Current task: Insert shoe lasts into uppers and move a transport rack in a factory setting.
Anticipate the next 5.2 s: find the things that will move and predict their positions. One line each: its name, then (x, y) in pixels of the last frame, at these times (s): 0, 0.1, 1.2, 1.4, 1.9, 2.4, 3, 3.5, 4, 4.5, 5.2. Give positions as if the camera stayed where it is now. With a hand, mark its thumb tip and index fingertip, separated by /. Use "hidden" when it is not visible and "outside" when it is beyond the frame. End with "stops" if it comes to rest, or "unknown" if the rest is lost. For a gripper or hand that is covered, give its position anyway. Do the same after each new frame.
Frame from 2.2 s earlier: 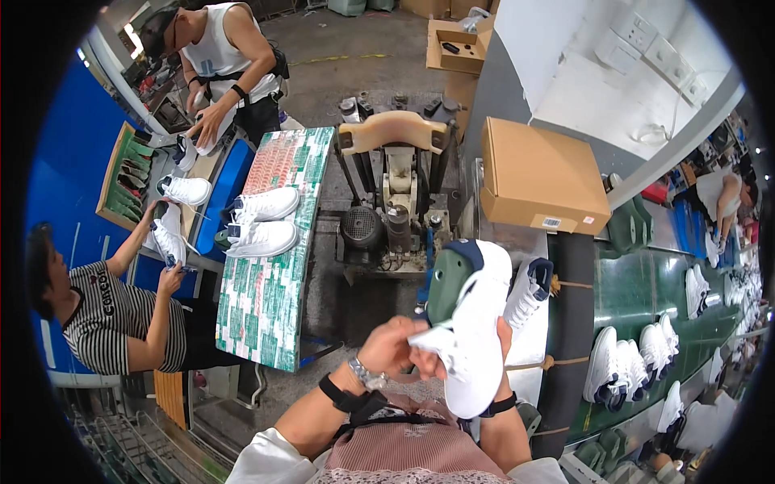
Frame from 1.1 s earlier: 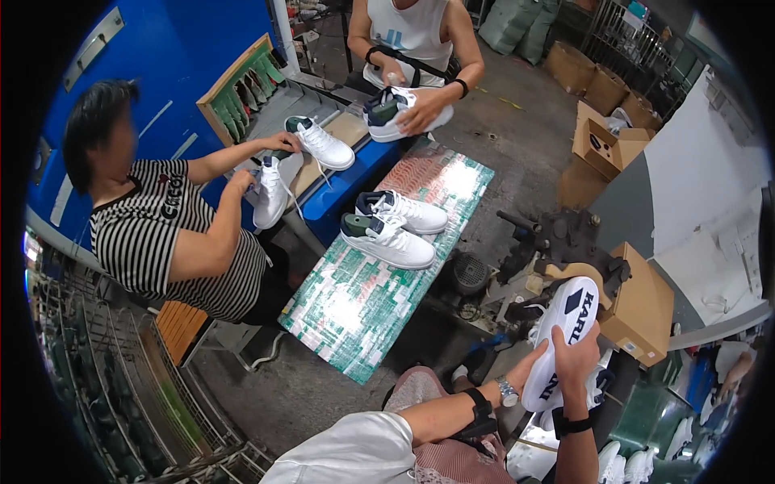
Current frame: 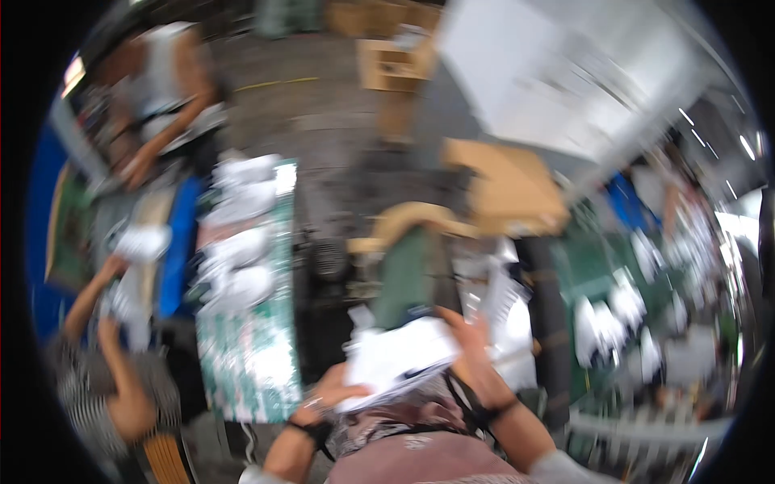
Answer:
white sneaker with navy collar: (397, 361) (366, 398) (487, 297) (539, 309) hidden hidden hidden hidden hidden hidden hidden
green plastic shoe last: (407, 276) (384, 277) (509, 396) (511, 388) (517, 414) hidden hidden hidden hidden hidden hidden
left hand: (370, 393)/(373, 379) (338, 420)/(339, 393) (482, 277)/(486, 265) (540, 286)/(547, 284) (576, 395)/(580, 405) outside outside unknown
right hand: (468, 313)/(437, 310) (434, 277)/(394, 287) (504, 397)/(518, 400) (506, 386)/(520, 389) outside unknown

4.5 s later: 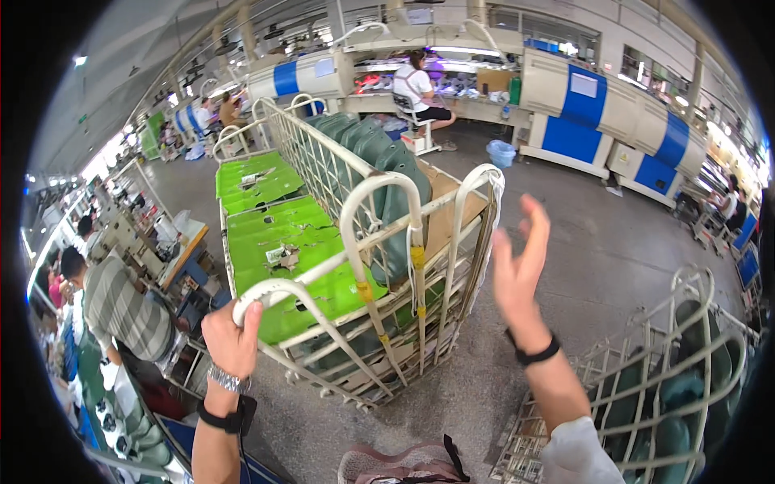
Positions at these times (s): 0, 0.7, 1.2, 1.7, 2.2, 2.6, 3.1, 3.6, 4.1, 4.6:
wire transport rack with bright green top liner: (345, 260) (331, 242) (313, 216) (300, 206) (286, 203) hidden hidden hidden hidden hidden
wire transport rack with jumbled green lasts: (642, 405) (642, 405) (642, 405) (642, 405) (642, 405) (642, 405) (642, 405) (642, 405) (642, 405) (710, 407)
left hand: (258, 303)/(247, 314) (209, 234)/(208, 229) (206, 208)/(202, 208) (225, 197)/(222, 200) (253, 216)/(232, 217) (463, 376)/(466, 382) (575, 294)/(572, 295) (575, 305)/(573, 307) (719, 303)/(724, 308) (725, 300)/(712, 304)
right hand: (502, 233)/(529, 203) (431, 123)/(431, 131) (391, 107)/(394, 114) (382, 109)/(380, 116) (257, 181)/(254, 174) unknown

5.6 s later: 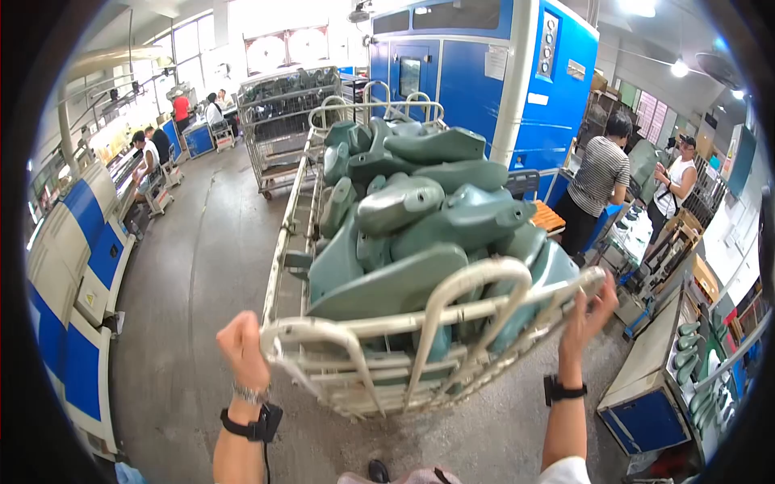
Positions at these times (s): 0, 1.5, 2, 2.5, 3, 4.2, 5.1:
wire transport rack with jumbled green lasts: (418, 260) (338, 187) (358, 180) (376, 168) stops
wire transport rack with blue and orange liners: (285, 127) (285, 127) (285, 127) (285, 127) (285, 127) (282, 115) (296, 97)
left hand: (246, 314)/(246, 341) (189, 256)/(187, 254) (169, 347)/(168, 352) (208, 228)/(207, 232) (222, 204)/(221, 207) (238, 125)/(238, 130) (223, 139)/(224, 141)
right hand: (587, 292)/(610, 279) (294, 194)/(323, 191) (314, 158)/(323, 153) (299, 198)/(306, 190) (270, 138)/(274, 134) (327, 108)/(334, 107) (360, 84)/(362, 82)

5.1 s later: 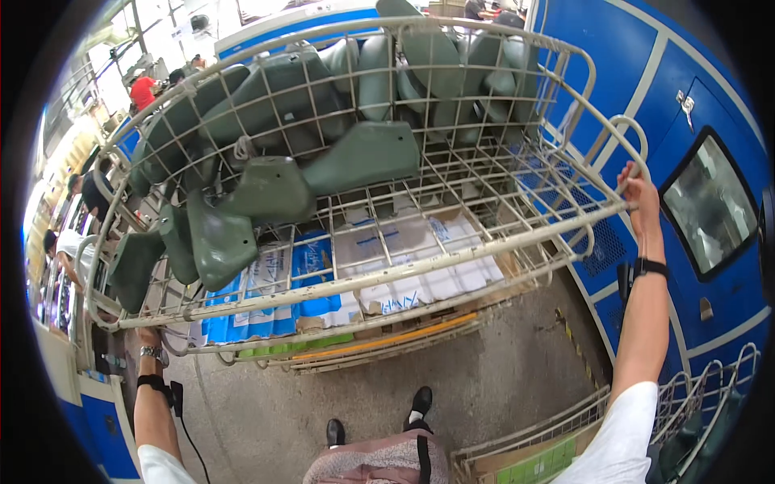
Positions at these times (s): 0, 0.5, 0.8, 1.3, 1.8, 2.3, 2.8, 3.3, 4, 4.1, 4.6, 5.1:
wire transport rack with blue and orange liners: (357, 212) (330, 223) (259, 253) (198, 361) (253, 445) outside hidden hidden hidden hidden outside outside
left hand: (141, 312)/(148, 304) (179, 289)/(186, 294) (157, 294)/(163, 298) (222, 409)/(221, 396) (138, 432)/(117, 410) outside unknown
right hand: (630, 177)/(627, 164) (661, 209)/(665, 200) (395, 364)/(404, 335) (165, 414)/(177, 405) outside unknown

